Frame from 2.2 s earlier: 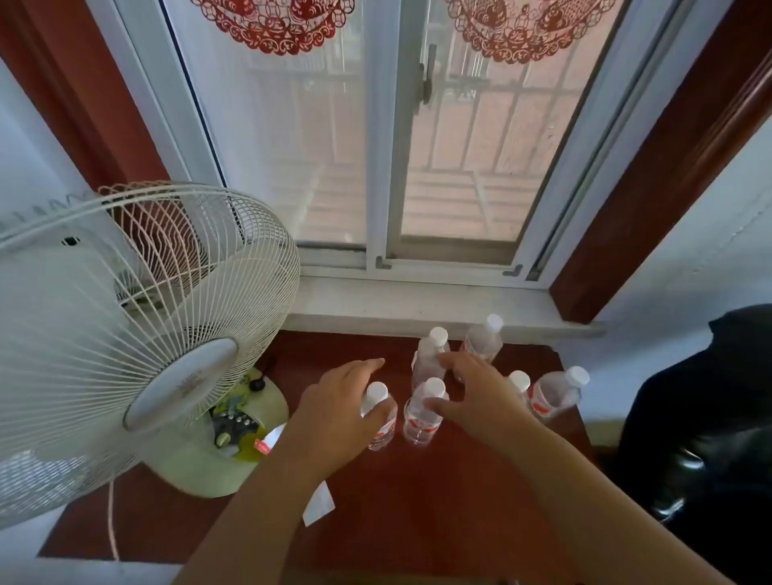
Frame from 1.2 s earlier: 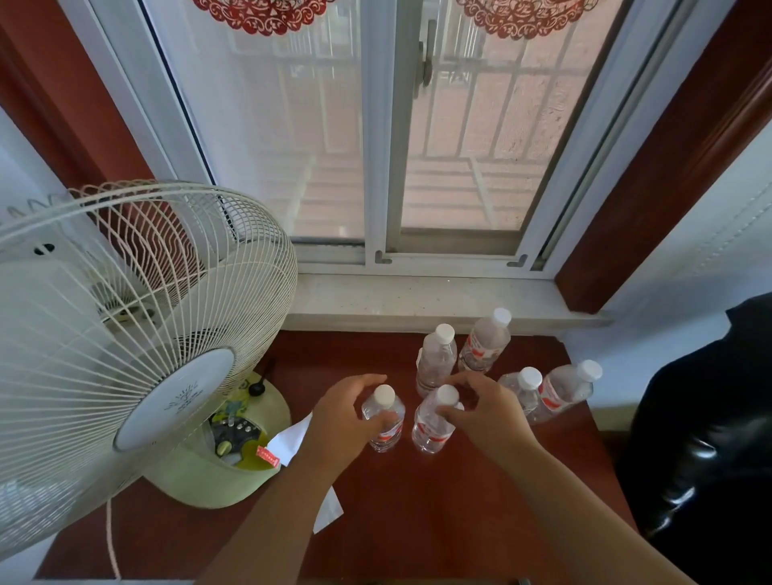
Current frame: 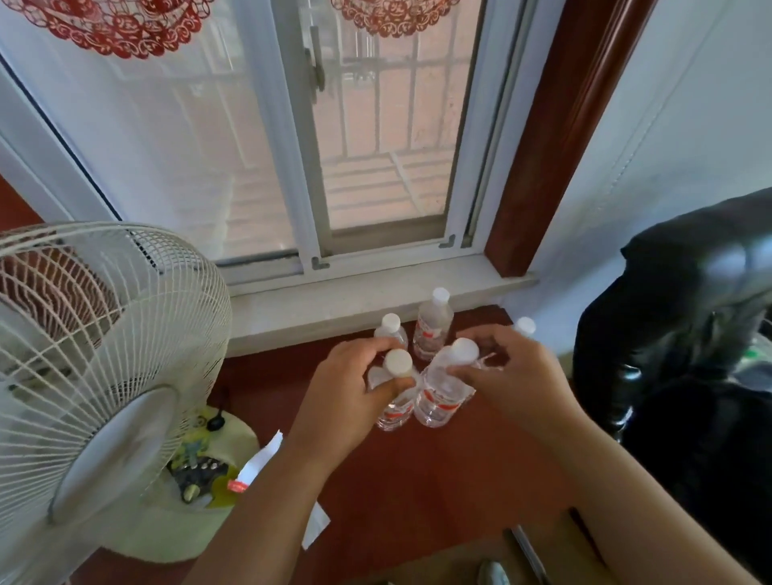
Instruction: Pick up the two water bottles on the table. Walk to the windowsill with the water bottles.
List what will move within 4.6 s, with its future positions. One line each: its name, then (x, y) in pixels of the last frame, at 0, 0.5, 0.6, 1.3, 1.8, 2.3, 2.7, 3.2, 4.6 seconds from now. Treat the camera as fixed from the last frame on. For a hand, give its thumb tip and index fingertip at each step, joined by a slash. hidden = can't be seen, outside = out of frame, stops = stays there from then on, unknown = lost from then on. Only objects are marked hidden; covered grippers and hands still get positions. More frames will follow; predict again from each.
clear water bottle with white cap: (394, 393) (559, 439) (614, 463) outside outside outside hidden hidden hidden
clear water bottle with white cap: (445, 385) (615, 453) (676, 482) outside hidden hidden hidden hidden hidden
left hand: (413, 384)/(401, 344) (578, 427)/(565, 375) (635, 456)/(626, 403) outside unknown
right hand: (452, 374)/(460, 341) (612, 436)/(631, 405) (677, 468)/(701, 434) outside unknown

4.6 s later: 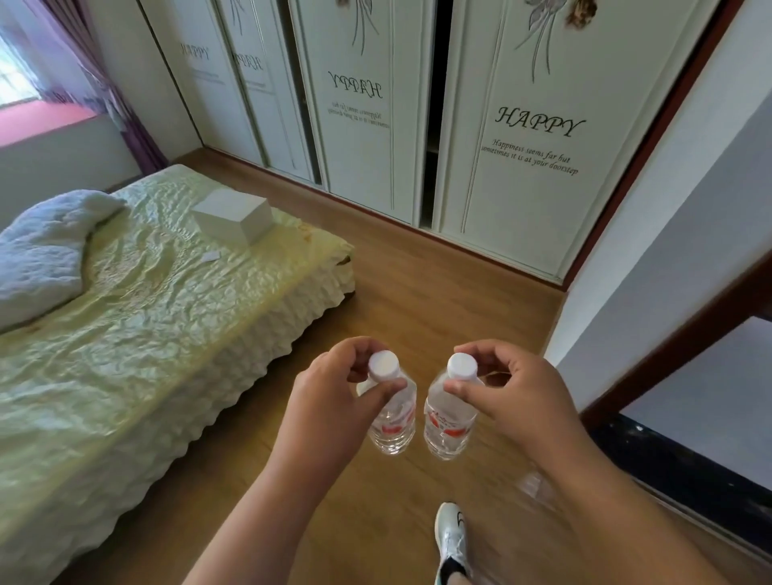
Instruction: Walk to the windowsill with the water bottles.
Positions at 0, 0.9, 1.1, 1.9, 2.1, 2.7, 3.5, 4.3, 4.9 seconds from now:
clear water bottle with white cap: (390, 405) (447, 234) (451, 219) (408, 141) (407, 137) (418, 97) (381, 69) (353, 53) (351, 56)
clear water bottle with white cap: (452, 409) (493, 232) (494, 218) (441, 143) (434, 137) (439, 99) (402, 73) (367, 57) (360, 55)
left hand: (404, 385)/(387, 352) (453, 218)/(442, 196) (456, 207)/(445, 185) (416, 135)/(413, 119) (416, 129)/(411, 114) (419, 94)/(412, 82) (385, 65)/(379, 55) (355, 51)/(347, 42) (351, 54)/(343, 46)
right hand: (447, 387)/(457, 356) (485, 219)/(489, 198) (488, 206)/(494, 187) (440, 136)/(449, 122) (433, 129)/(440, 117) (432, 96)/(433, 84) (400, 69)/(402, 62) (364, 55)/(362, 49) (356, 51)/(353, 48)

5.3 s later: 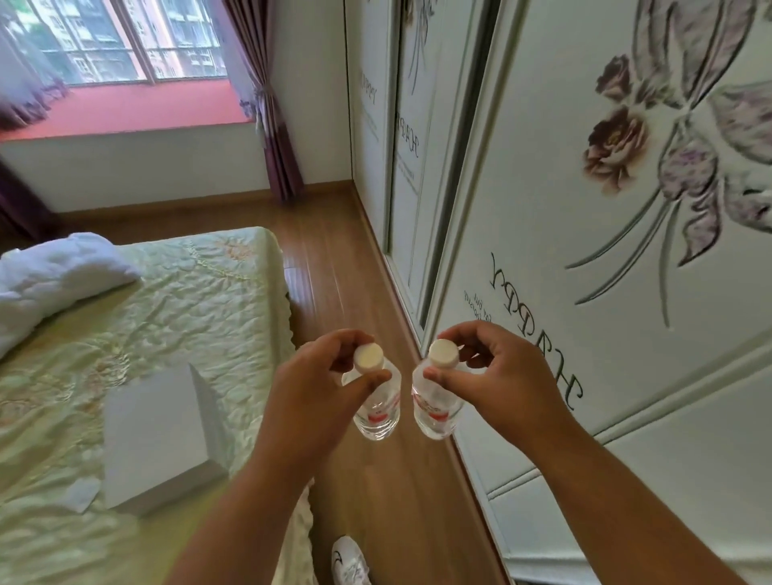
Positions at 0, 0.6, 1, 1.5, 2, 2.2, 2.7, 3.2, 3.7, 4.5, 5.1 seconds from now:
clear water bottle with white cap: (375, 396) (289, 280) (286, 209) (308, 154) (300, 122) (285, 109) (261, 109) (270, 73) (290, 72) (248, 56) (208, 47)
clear water bottle with white cap: (438, 392) (338, 273) (324, 202) (341, 151) (327, 124) (309, 110) (287, 109) (290, 68) (307, 68) (264, 52) (223, 42)
left hand: (390, 379)/(377, 343) (302, 268)/(293, 242) (294, 200)/(283, 180) (312, 145)/(300, 128) (306, 119)/(298, 101) (293, 109)/(286, 91) (269, 105)/(260, 89) (273, 70)/(263, 60) (292, 69)/(285, 57) (251, 52)/(244, 45) (211, 42)/(201, 36)
right hand: (426, 375)/(441, 342) (332, 258)/(343, 236) (318, 197)/(325, 176) (333, 144)/(337, 127) (322, 118)/(329, 105) (305, 106)/(312, 94) (284, 101)/(290, 93) (287, 67)/(290, 56) (301, 63)/(304, 55) (262, 48)/(265, 40) (218, 38)/(217, 32)

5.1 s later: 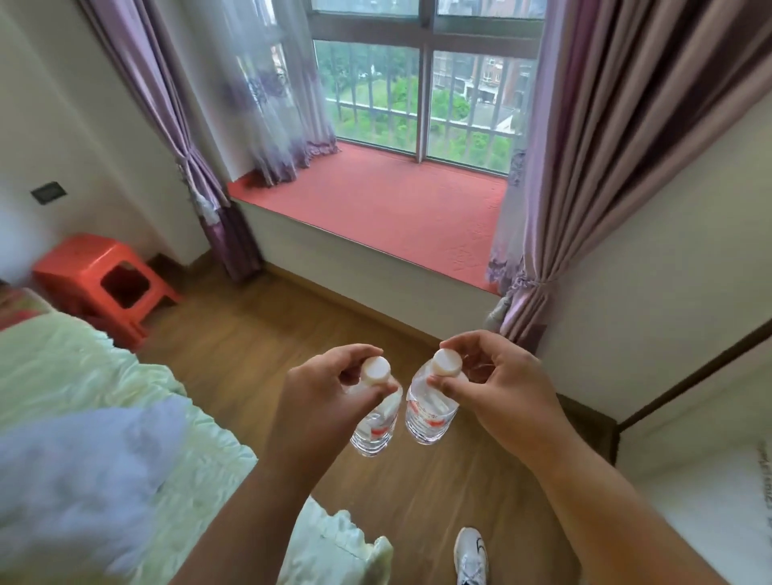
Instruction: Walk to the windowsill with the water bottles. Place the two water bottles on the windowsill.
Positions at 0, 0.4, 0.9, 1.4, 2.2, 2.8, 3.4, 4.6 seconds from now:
clear water bottle with white cap: (375, 409) (439, 322) (451, 286) (402, 210) (349, 180) (386, 121) (409, 111) (458, 135)
clear water bottle with white cap: (433, 399) (477, 320) (482, 281) (438, 215) (377, 186) (408, 134) (428, 122) (476, 149)
left hand: (396, 389)/(382, 354) (446, 311)/(423, 283) (460, 275)/(442, 252) (409, 206)/(399, 190) (356, 175)/(349, 164) (391, 121)/(385, 111) (413, 114)/(416, 106) (461, 134)/(468, 128)
right hand: (427, 383)/(440, 351) (470, 305)/(475, 279) (480, 266)/(485, 245) (431, 204)/(436, 188) (373, 172)/(376, 161) (407, 126)/(409, 115) (429, 116)/(433, 107) (481, 141)/(483, 134)

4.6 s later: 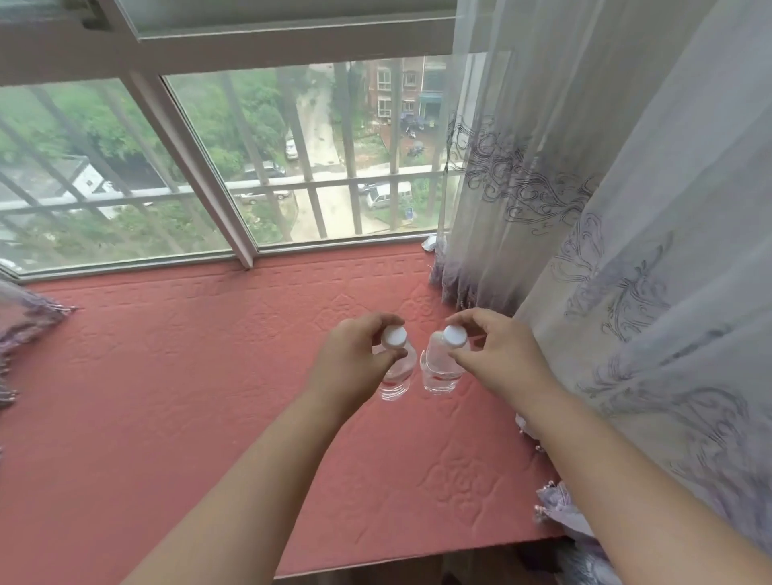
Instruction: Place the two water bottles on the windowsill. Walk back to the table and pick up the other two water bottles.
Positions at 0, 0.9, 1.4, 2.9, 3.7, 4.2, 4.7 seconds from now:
clear water bottle with white cap: (396, 364) (409, 328) (407, 329) (425, 321) stops
clear water bottle with white cap: (444, 361) (435, 326) (434, 326) (449, 317) stops
left hand: (400, 353)/(403, 323) (409, 319)/(415, 301) (413, 319)/(409, 304) (434, 308)/(421, 285) (401, 287)/(379, 246) (344, 394)/(353, 291) unknown
right hand: (452, 349)/(446, 326) (442, 316)/(435, 302) (432, 317)/(436, 301) (446, 302)/(453, 286) (452, 285)/(478, 234) (461, 421)/(557, 342) unknown

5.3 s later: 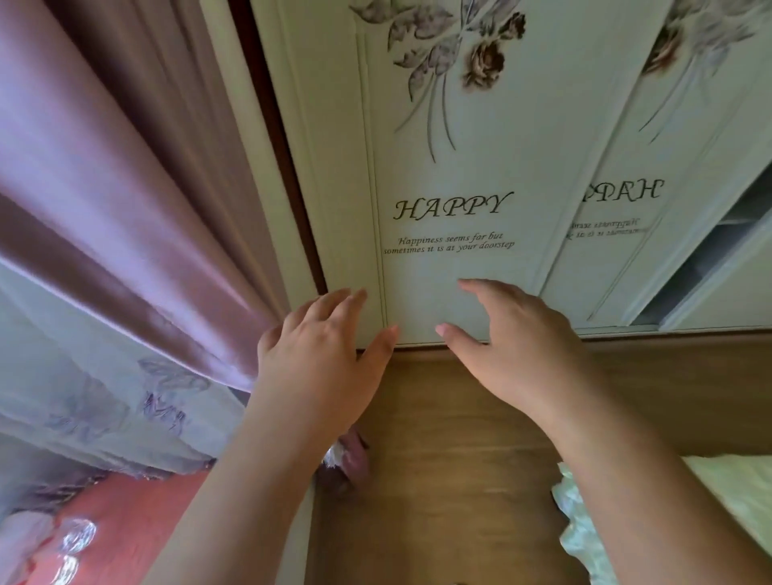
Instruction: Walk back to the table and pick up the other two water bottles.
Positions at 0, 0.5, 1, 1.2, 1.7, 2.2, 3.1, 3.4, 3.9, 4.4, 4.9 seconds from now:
left hand: (396, 320)/(366, 276) (518, 269)/(495, 240) (553, 192)/(546, 177) (559, 188)/(556, 176) (631, 153)/(626, 143) (742, 146)/(735, 137) outside outside outside outside outside
right hand: (441, 317)/(461, 271) (552, 273)/(573, 246) (581, 207)/(613, 195) (586, 208)/(621, 200) (661, 170)/(694, 167) outside outside outside outside outside outside

